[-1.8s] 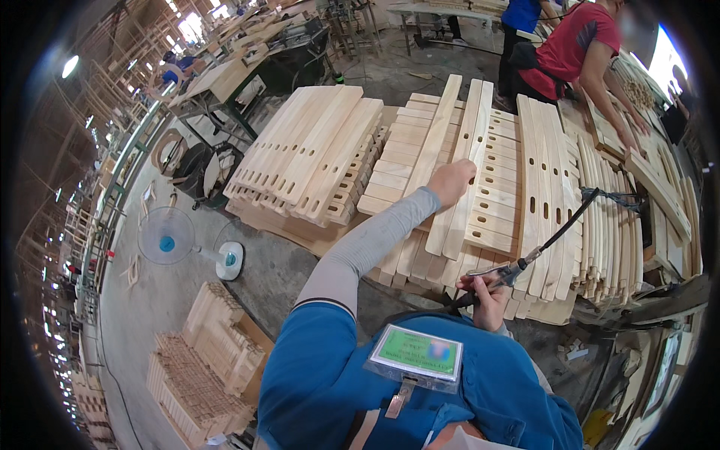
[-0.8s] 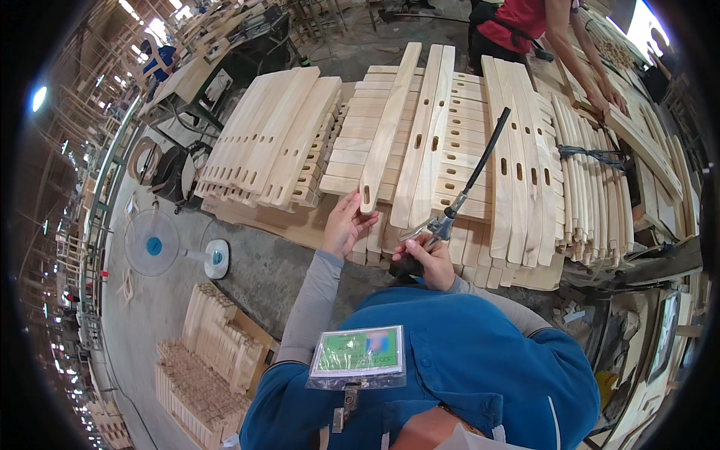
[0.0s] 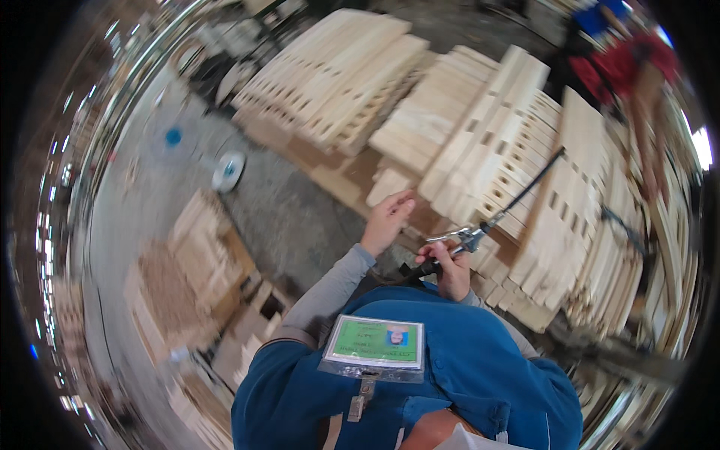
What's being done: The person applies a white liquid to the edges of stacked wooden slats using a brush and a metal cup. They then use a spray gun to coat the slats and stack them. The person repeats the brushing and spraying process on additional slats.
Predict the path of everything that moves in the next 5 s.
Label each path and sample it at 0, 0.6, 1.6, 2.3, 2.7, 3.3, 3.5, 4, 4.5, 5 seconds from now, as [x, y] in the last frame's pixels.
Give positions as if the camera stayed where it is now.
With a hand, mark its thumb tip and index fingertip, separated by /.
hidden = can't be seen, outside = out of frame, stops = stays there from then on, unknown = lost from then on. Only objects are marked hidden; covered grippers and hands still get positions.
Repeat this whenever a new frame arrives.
air spray gun with long black nozzle: [470, 240] [376, 234] [337, 346] [312, 352] [318, 354] [307, 354] [305, 352] [350, 301] [382, 318] [382, 299]
bundle of three slotted wooden slats: hidden hidden [306, 362] [310, 360] [313, 358] [302, 359] [300, 357] [327, 334] [333, 316] [340, 305]
left hand: [411, 203]/[411, 193] [329, 323]/[319, 318] [338, 410]/[355, 408] [352, 402]/[357, 390] [322, 388]/[324, 386] [313, 387]/[309, 379] [315, 388]/[308, 381] [309, 335]/[314, 329] [319, 306]/[329, 304] [330, 297]/[338, 297]
right hand: [439, 244]/[431, 247] [364, 253]/[366, 264] [342, 356]/[351, 349] [318, 362]/[329, 361] [321, 368]/[326, 361] [309, 366]/[318, 362] [306, 364]/[317, 360] [351, 309]/[353, 316] [385, 312]/[393, 326] [382, 295]/[390, 309]

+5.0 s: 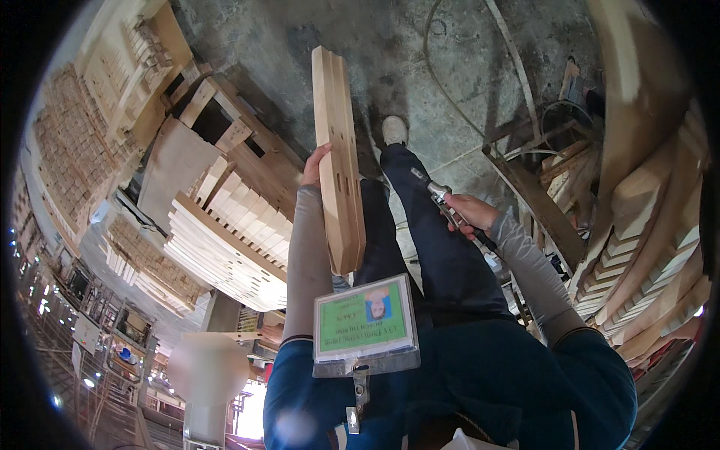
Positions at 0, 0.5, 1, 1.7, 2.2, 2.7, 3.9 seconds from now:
air spray gun with long black nozzle: [440, 196] [450, 217] [477, 411] [644, 372] [638, 359] [640, 348] [680, 338]
bundle of three slotted wooden slats: [340, 155] [301, 187] [145, 257] hidden hidden hidden hidden
left hand: [328, 143]/[340, 142] [275, 192]/[302, 179] [146, 425]/[157, 359] unknown
right hand: [446, 194]/[445, 217] [444, 234]/[445, 240] [423, 431]/[398, 414] [644, 376]/[641, 372] [645, 350]/[646, 344] [648, 338]/[647, 329] [672, 333]/[672, 317]

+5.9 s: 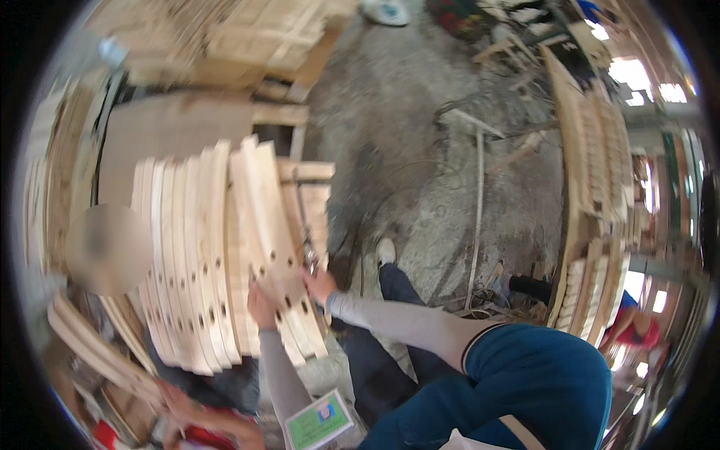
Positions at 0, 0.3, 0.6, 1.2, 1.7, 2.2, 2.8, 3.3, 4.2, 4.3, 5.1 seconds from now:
air spray gun with long black nozzle: [309, 254] [311, 250] [319, 241] [479, 252] [498, 328] [502, 310] [499, 273] [530, 264] [609, 387] [601, 391] [585, 376]
bundle of three slotted wooden slats: [273, 250] [287, 254] [311, 244] [418, 249] [471, 218] [482, 222] [482, 212] [520, 155] [634, 322] [634, 346] [623, 341]
left hand: [258, 282]/[263, 279] [249, 290]/[263, 277] [239, 308]/[252, 290] [375, 244]/[377, 245] [449, 203]/[442, 209] [465, 212]/[454, 216] [457, 206]/[449, 214] [470, 150]/[451, 163] [637, 310]/[629, 322] [630, 321]/[622, 333] [614, 321]/[601, 326]
right hand: [301, 266]/[304, 274] [302, 266]/[309, 269] [313, 263]/[320, 265] [490, 267]/[474, 267] [508, 327]/[497, 338] [511, 315]/[502, 327] [508, 283]/[496, 294] [530, 289]/[523, 298] [612, 378]/[615, 361] [604, 383]/[607, 368] [588, 368]/[589, 356]

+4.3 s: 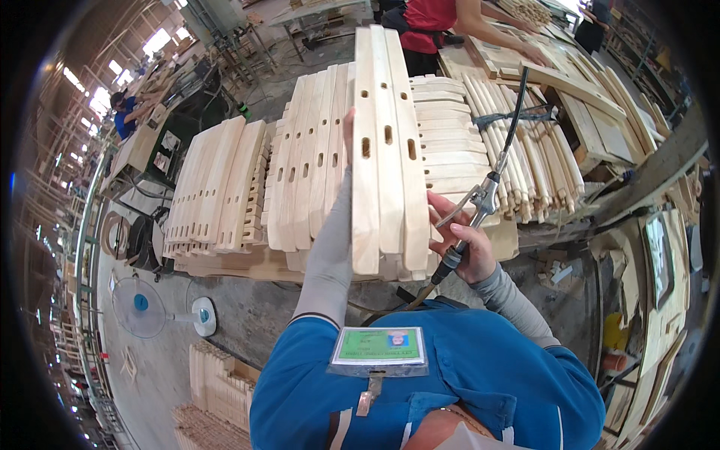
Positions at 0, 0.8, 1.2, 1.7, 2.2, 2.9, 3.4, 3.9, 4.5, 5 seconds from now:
air spray gun with long black nozzle: [485, 197] [469, 182] [371, 234] [284, 378] [329, 403] [298, 404] [273, 389] hidden hidden hidden
bundle of three slotted wooden slats: [387, 124] [397, 121] [388, 135] [389, 137] [383, 141] [383, 142] [394, 140] [395, 136] [390, 139] [393, 142]
left hand: [358, 123]/[388, 115] [364, 169]/[385, 172] [399, 292]/[380, 273] [305, 385]/[309, 389] [325, 412]/[332, 415] [281, 413]/[293, 402] [258, 400]/[269, 387] [237, 403]/[246, 392] [337, 206]/[341, 200] [376, 164]/[376, 165]
right hand: [454, 228]/[435, 197] [447, 202]/[432, 193] [393, 266]/[373, 255] [397, 144]/[399, 140] [394, 141]/[400, 144] [391, 125]/[398, 135] [407, 144]/[405, 146] [404, 129]/[406, 129] [402, 128]/[396, 122] [446, 140]/[441, 139]

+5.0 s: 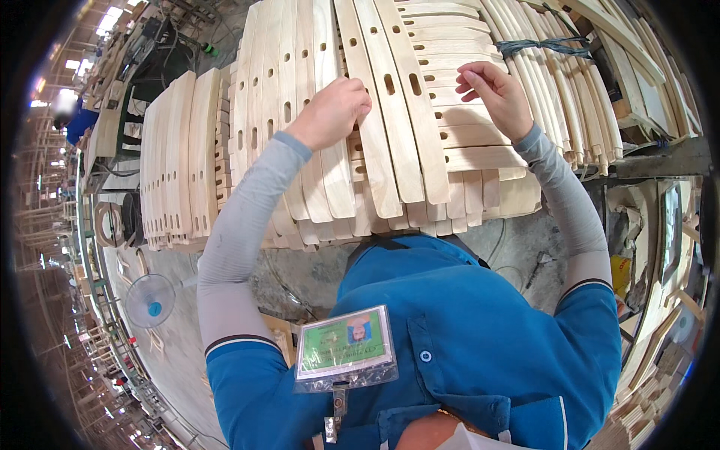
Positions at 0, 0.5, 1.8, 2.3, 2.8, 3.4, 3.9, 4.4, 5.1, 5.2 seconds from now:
bundle of three slotted wooden slats: [386, 74] [382, 72] hidden hidden hidden hidden hidden [358, 75] stops
thin wooden brush: hidden hidden hidden [170, 188] [126, 188] [141, 152] [131, 123] [222, 52] [287, 94] [282, 86]
metal cup with flat green holder: hidden hidden [150, 174] [150, 174] [150, 174] [180, 170] [118, 190] [155, 235] [210, 268] [208, 282]
left hand: [364, 108]/[364, 108] [249, 99]/[229, 89] [137, 251]/[138, 248] [176, 204]/[177, 206] [126, 188]/[133, 188] [167, 160]/[171, 161] [110, 209]/[111, 201] [138, 265]/[139, 245] [193, 307]/[195, 285] [196, 321]/[198, 299]
right hand: [466, 74]/[457, 70] [386, 61]/[408, 31] [143, 164]/[136, 162] [130, 187]/[126, 185] [125, 187]/[119, 185] [140, 157]/[149, 149] [128, 137]/[136, 120] [230, 42]/[224, 34] [309, 120]/[292, 108] [298, 122]/[290, 113]

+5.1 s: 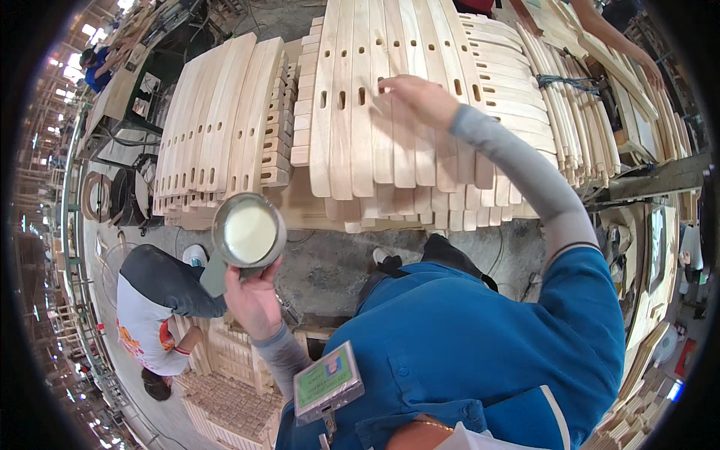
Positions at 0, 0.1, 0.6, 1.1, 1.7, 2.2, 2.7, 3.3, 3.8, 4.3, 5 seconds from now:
thin wooden brush: [386, 70] [375, 63] [372, 81] [553, 113] [526, 161] [499, 38] [455, 14] [455, 6] [433, 8] [476, 35] [497, 117]
metal cup with flat green holder: [249, 231] [241, 247] [330, 260] [414, 219] [428, 203] [431, 187] [406, 230] [409, 231] [412, 238] [423, 200] [443, 174]
left hand: [226, 269]/[233, 244] [226, 288]/[231, 263] [342, 299]/[332, 270] [427, 286]/[379, 267] [433, 272]/[393, 244] [437, 223]/[432, 198] [421, 263]/[412, 240] [420, 267]/[414, 244] [427, 276]/[421, 252] [437, 245]/[414, 223] [447, 219]/[429, 195]
right hand: [400, 96]/[386, 83] [382, 98]/[375, 88] [378, 103]/[369, 93] [574, 88]/[567, 86] [532, 150]/[531, 146] [505, 20]/[496, 29] [447, 8]/[448, 12] outside/[446, 2] [422, 7]/[428, 10] [490, 5]/[481, 12] [508, 80]/[504, 83]

